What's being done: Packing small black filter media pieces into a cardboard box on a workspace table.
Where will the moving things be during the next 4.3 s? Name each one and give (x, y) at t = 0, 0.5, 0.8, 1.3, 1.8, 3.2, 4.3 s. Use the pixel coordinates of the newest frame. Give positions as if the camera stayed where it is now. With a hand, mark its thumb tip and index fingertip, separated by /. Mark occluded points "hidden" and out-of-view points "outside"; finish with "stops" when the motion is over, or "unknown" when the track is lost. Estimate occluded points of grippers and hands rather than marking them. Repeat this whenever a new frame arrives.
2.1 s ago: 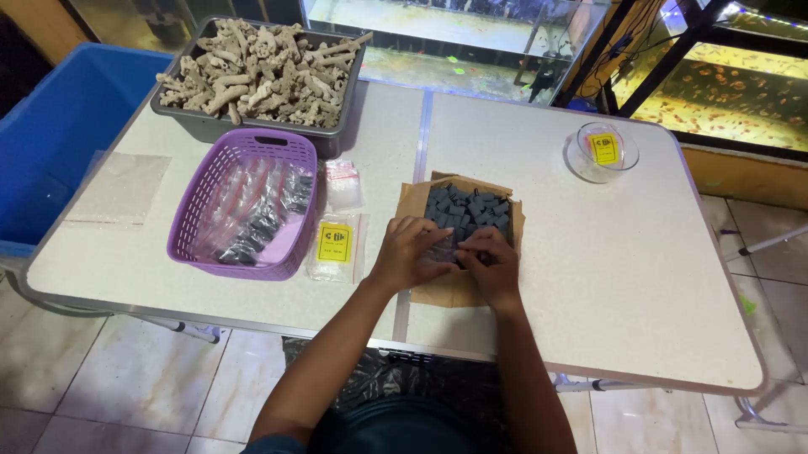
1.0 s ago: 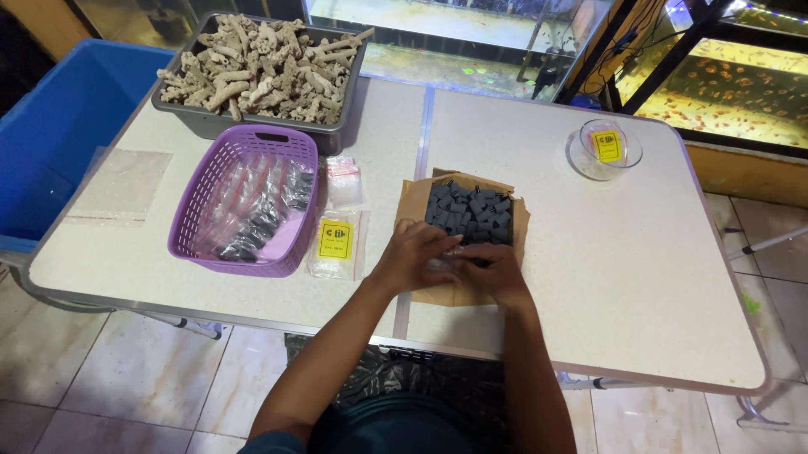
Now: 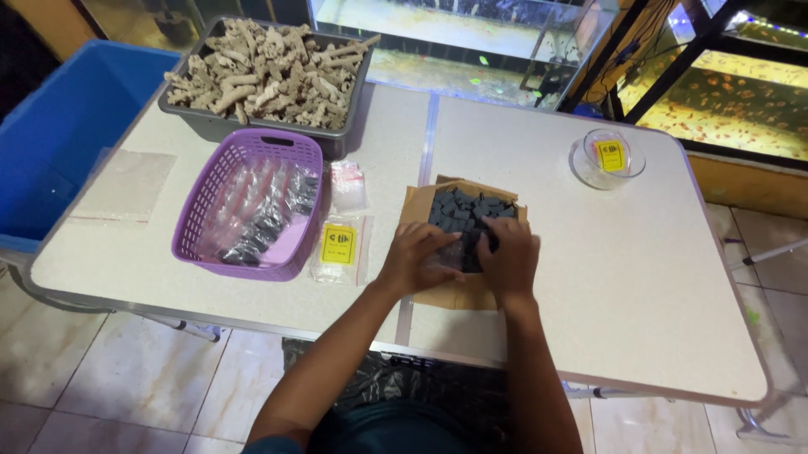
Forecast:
left hand: (463, 275)/(459, 236) (465, 272)/(457, 236) (464, 271)/(458, 237) (461, 269)/(456, 235) (456, 262)/(455, 235) (470, 255)/(459, 232) (455, 253)/(454, 243)
right hand: (484, 236)/(483, 221) (482, 240)/(487, 224) (485, 234)/(492, 222) (469, 243)/(476, 242) (466, 249)/(469, 244) (444, 266)/(454, 253) (455, 254)/(453, 247)

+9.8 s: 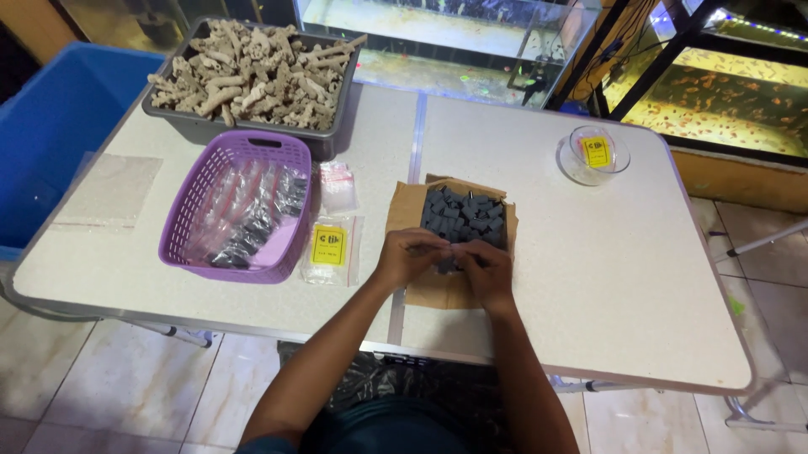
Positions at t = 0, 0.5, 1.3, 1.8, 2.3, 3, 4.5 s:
left hand: (447, 255)/(450, 246) (449, 254)/(449, 248) (438, 233)/(436, 223) (442, 244)/(440, 234) (445, 244)/(443, 234) (445, 248)/(445, 238) (446, 256)/(446, 234)
right hand: (454, 250)/(452, 247) (452, 250)/(451, 249) (436, 262)/(443, 244) (439, 258)/(445, 241) (452, 251)/(453, 233) (448, 253)/(453, 238) (455, 246)/(455, 237)

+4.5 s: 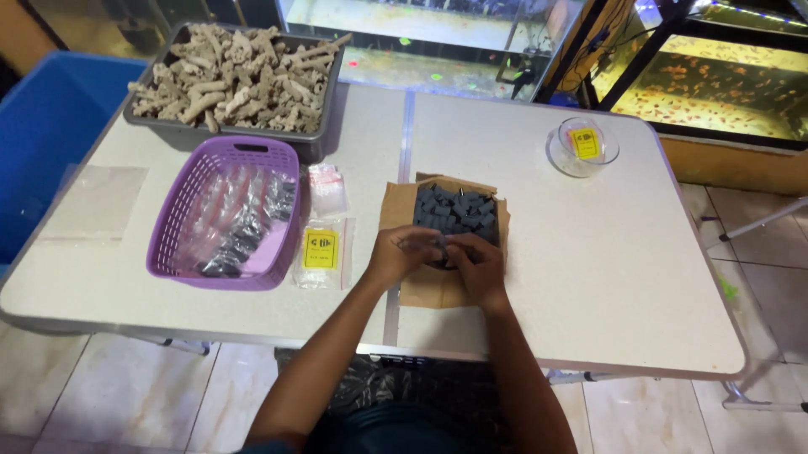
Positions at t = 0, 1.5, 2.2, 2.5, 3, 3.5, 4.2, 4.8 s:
small clear zip bag of black filter pieces: (441, 247) (444, 244) (440, 246) (433, 246) (263, 195) (277, 201) (280, 191) (283, 199)
left hand: (441, 255)/(439, 233) (428, 247)/(434, 236) (436, 250)/(438, 239) (428, 249)/(429, 237) (275, 192)/(271, 182) (279, 224)/(283, 214) (289, 221)/(297, 214) (276, 244)/(288, 212)

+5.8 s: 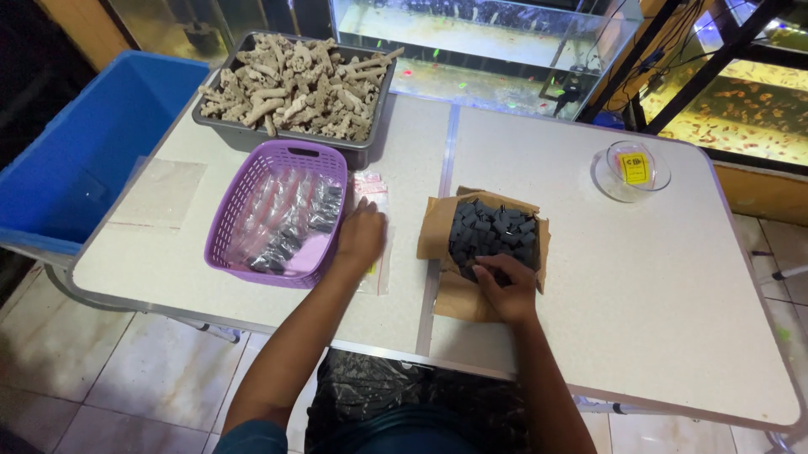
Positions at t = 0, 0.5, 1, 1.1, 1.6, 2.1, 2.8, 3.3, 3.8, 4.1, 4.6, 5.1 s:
small clear zip bag: hidden hidden (415, 219) (430, 233) (484, 250) (475, 238) (490, 255) (487, 259) (481, 266) (481, 267) (483, 262) (483, 260)
left hand: (383, 226)/(380, 223) (382, 220)/(382, 220) (412, 218)/(416, 217) (428, 230)/(434, 227) (469, 235)/(481, 234) (485, 263)/(479, 250) (486, 273)/(484, 261) (479, 271)/(483, 263) (479, 279)/(480, 269) (479, 280)/(479, 270) (473, 270)/(474, 263) (473, 263)/(471, 260)
right hand: (477, 266)/(477, 258) (476, 267)/(478, 258) (474, 265)/(476, 255) (475, 265)/(476, 253) (484, 259)/(508, 227) (485, 255)/(490, 244) (477, 264)/(479, 266) stops

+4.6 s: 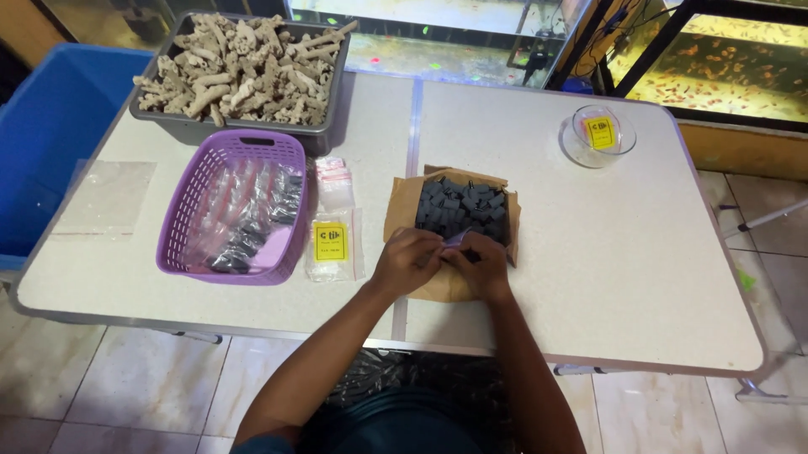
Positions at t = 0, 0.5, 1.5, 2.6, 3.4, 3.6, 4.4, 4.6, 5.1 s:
small clear zip bag: (453, 242) (452, 240) (454, 242) (446, 250) (441, 252) stops
left hand: (442, 252)/(443, 245) (442, 245)/(440, 242) (459, 263)/(451, 226) (441, 253)/(445, 231) (431, 239)/(438, 227) (430, 238)/(436, 228) (436, 239)/(439, 231) (433, 237)/(435, 228) (424, 227)/(428, 223)
right hand: (436, 251)/(452, 249) (438, 248)/(451, 250) (465, 239)/(472, 225) (442, 254)/(447, 234) (445, 249)/(446, 242) (445, 252)/(446, 241) (445, 251)/(445, 244) (452, 246)/(446, 240) (455, 245)/(448, 239)

